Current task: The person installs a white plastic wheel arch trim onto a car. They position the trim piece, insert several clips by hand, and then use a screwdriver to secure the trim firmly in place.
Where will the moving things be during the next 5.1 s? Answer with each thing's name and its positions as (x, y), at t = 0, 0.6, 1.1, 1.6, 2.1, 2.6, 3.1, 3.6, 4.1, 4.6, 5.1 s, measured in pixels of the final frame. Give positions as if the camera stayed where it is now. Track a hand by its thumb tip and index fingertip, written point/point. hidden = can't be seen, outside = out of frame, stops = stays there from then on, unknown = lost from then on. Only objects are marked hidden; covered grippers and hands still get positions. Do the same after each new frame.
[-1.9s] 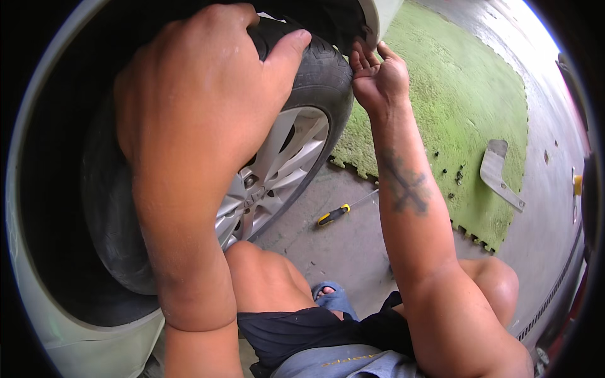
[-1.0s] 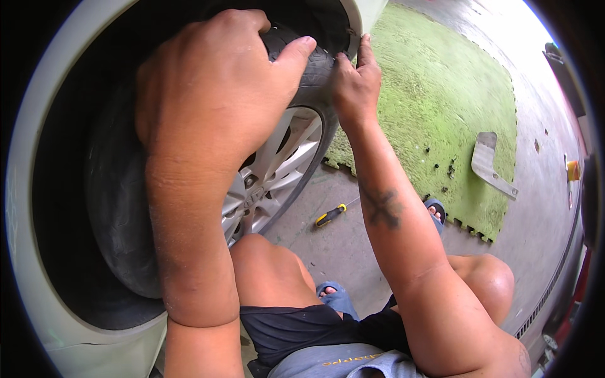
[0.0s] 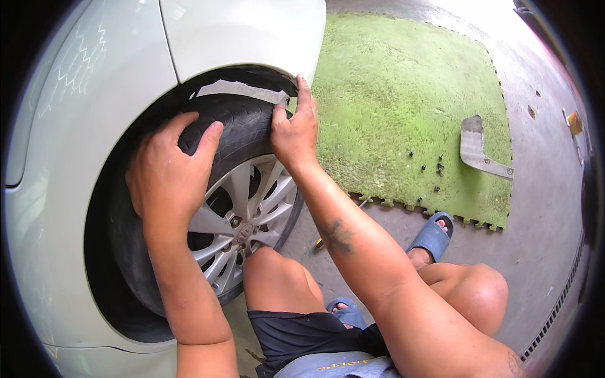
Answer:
left hand: (215, 127)/(187, 118) (215, 125)/(189, 118) (215, 127)/(190, 119) (216, 128)/(190, 119) (221, 129)/(194, 117) (218, 128)/(194, 118) (217, 125)/(192, 115) (218, 123)/(190, 113) (211, 126)/(186, 115) (212, 128)/(187, 116) (225, 123)/(200, 113)
right hand: (282, 105)/(304, 78) (286, 108)/(300, 77) (286, 106)/(314, 78) (275, 99)/(293, 80) (207, 74)/(223, 50) (219, 60)/(228, 46) (294, 55)/(292, 37) (339, 86)/(342, 75) (279, 105)/(299, 78) (277, 109)/(294, 83) (293, 108)/(308, 82)

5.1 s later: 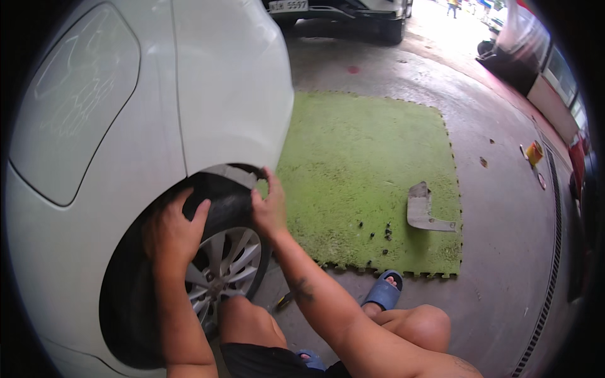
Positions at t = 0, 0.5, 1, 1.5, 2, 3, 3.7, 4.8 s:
right hand: (254, 190)/(268, 168) (252, 191)/(271, 167) (261, 182)/(269, 160) (294, 177)/(305, 163) (285, 178)/(282, 165) (267, 191)/(266, 169) (291, 234)/(295, 228) (294, 259)/(297, 255)

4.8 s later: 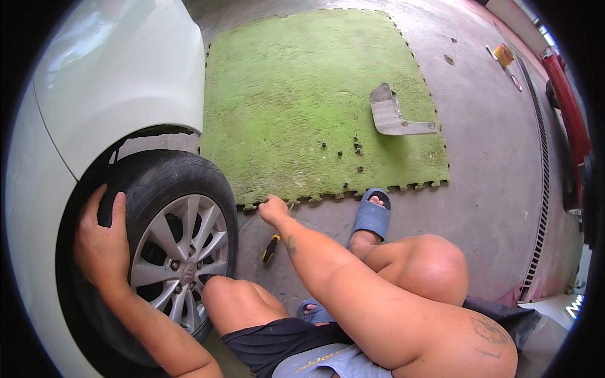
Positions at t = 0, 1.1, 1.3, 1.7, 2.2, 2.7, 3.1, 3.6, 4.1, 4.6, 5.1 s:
left hand: (122, 194)/(104, 185) (112, 200)/(94, 193) (117, 191)/(107, 183) (167, 134)/(158, 133) (149, 136)/(153, 135) (130, 153)/(146, 131) (159, 144)/(158, 135) (189, 138)/(175, 123) (184, 136)/(169, 123) (184, 131)/(173, 122) (186, 132)/(176, 127)
right hand: (266, 205)/(269, 200) (215, 102)/(209, 114) (202, 101)/(198, 111) (202, 98)/(190, 112) (193, 101)/(202, 109) (170, 84)/(188, 71) (180, 76)/(196, 58) (171, 70)/(178, 47) stops

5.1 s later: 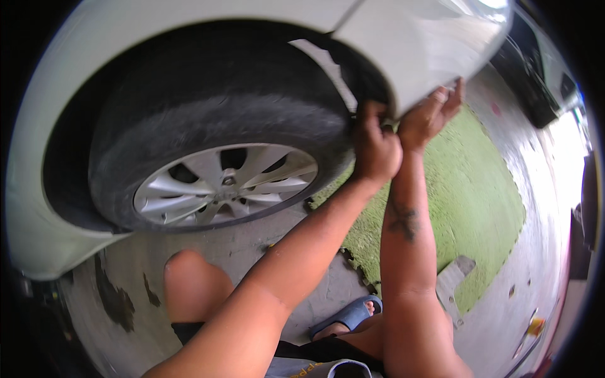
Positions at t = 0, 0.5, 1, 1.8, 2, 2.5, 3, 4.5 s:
white plastic wheel arch trim: (454, 275) (451, 286) (445, 285) (427, 245) (410, 226) (411, 167) (402, 129) (393, 126)
left hand: (381, 126)/(383, 113) (389, 120)/(378, 112) (353, 192)/(352, 180) (380, 200)/(384, 176) (369, 182)/(382, 165) (354, 186)/(352, 166) (384, 145)/(375, 107) (287, 120)/(291, 99)
right hand: (444, 88)/(456, 78) (448, 268)/(464, 259) (423, 304)/(435, 309) (430, 284)/(462, 246) (436, 316)/(466, 236) (387, 185)/(415, 160) (372, 144)/(425, 117) (374, 129)/(403, 121)

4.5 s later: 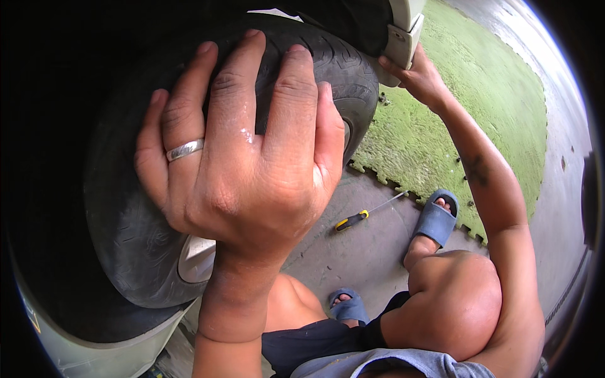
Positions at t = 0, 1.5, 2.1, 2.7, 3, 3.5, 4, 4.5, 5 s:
white plastic wheel arch trim: (400, 47) hidden (380, 55) (385, 49) (387, 50) (397, 50) (412, 79) (430, 118) (429, 112)
small dark screw fastener: hidden hidden (478, 180) (471, 145) (473, 129) (434, 87) (407, 76) (415, 137) (419, 124)
left hand: (305, 90)/(294, 61) (396, 70)/(383, 65) (397, 75)/(384, 70) (399, 89)/(384, 69) (399, 93)/(385, 70) (404, 90)/(382, 64) (401, 84)/(385, 65) (413, 139)/(410, 130) (422, 129)/(418, 126)
right hand: (379, 60)/(398, 39) (427, 70)/(427, 55) (477, 188)/(482, 185) (476, 146)/(471, 137) (477, 131)/(470, 119) (437, 96)/(431, 87) (414, 85)/(415, 80) (420, 142)/(421, 138) (422, 140)/(421, 129)

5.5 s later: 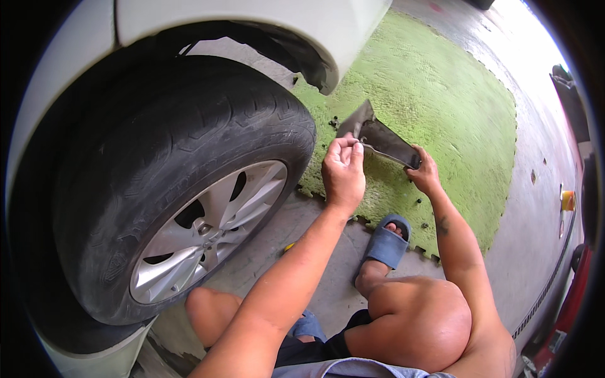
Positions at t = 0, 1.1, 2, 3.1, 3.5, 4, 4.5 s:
white plastic wheel arch trim: (378, 136) (363, 114) (343, 90) (342, 75) (338, 76) (339, 76) (352, 68)
small dark screw fastener: (359, 141) (329, 173) (341, 146) (319, 85) (321, 86) (321, 85) (333, 81)
left hand: (359, 144)/(358, 141) (332, 179)/(328, 169) (347, 151)/(343, 142) (324, 87)/(326, 80) (324, 89)/(323, 83) (326, 87)/(327, 85) (336, 84)/(335, 75)
right hand: (406, 170)/(415, 146) (377, 129)/(396, 108) (336, 102)/(363, 71) (330, 91)/(358, 58) (333, 95)/(357, 57) (332, 94)/(356, 58) (342, 87)/(361, 59)

